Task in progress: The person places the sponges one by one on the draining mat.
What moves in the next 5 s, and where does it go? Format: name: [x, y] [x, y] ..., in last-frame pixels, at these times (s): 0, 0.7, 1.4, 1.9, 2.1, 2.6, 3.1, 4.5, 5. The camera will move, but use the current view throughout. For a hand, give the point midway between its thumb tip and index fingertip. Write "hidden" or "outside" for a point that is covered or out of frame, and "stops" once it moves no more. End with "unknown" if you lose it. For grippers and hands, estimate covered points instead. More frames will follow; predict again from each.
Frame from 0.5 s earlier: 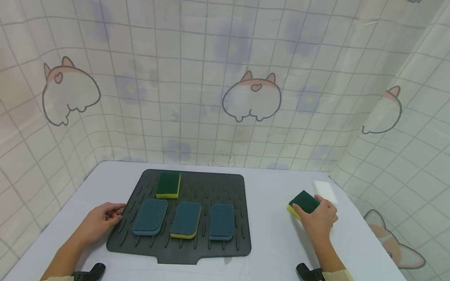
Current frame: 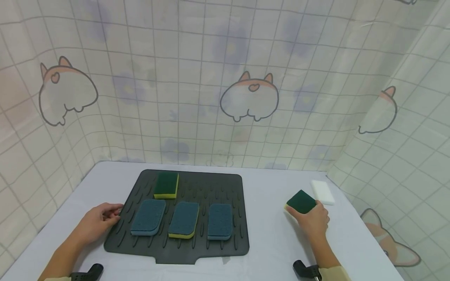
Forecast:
green and yellow sponge: [301, 204] [301, 202] [303, 202] [302, 201] [300, 201] [290, 199] [280, 197] [241, 188] [226, 185]
right hand: [299, 202] [298, 202] [299, 202] [300, 203] [298, 203] [289, 200] [280, 197] [243, 188] [228, 184]

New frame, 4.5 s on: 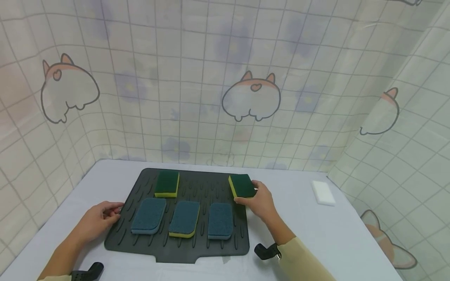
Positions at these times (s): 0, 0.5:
green and yellow sponge: [242, 187] [226, 184]
right hand: [243, 187] [228, 184]

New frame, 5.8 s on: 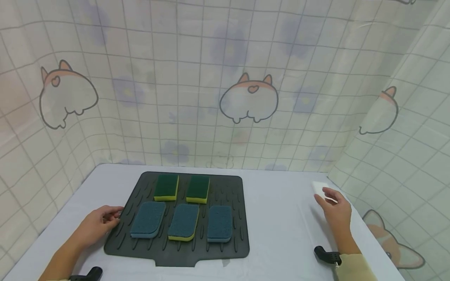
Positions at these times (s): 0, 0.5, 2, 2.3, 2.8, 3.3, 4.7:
white sponge: [323, 193] [324, 193] [324, 193] [324, 193] [324, 193] [324, 193] [304, 194]

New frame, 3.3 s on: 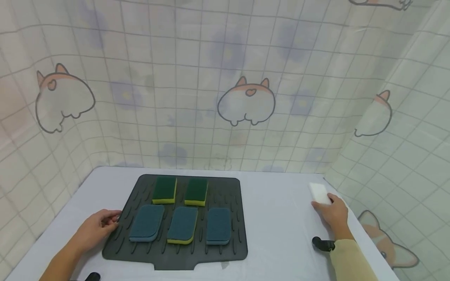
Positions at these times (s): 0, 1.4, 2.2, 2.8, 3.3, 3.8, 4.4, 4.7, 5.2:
white sponge: [321, 194] [302, 196] [272, 197] [251, 195] [240, 193] [234, 192] [231, 192] [230, 193] [228, 194]
right hand: [317, 196] [299, 198] [272, 200] [253, 199] [242, 195] [236, 194] [232, 194] [234, 195] [232, 198]

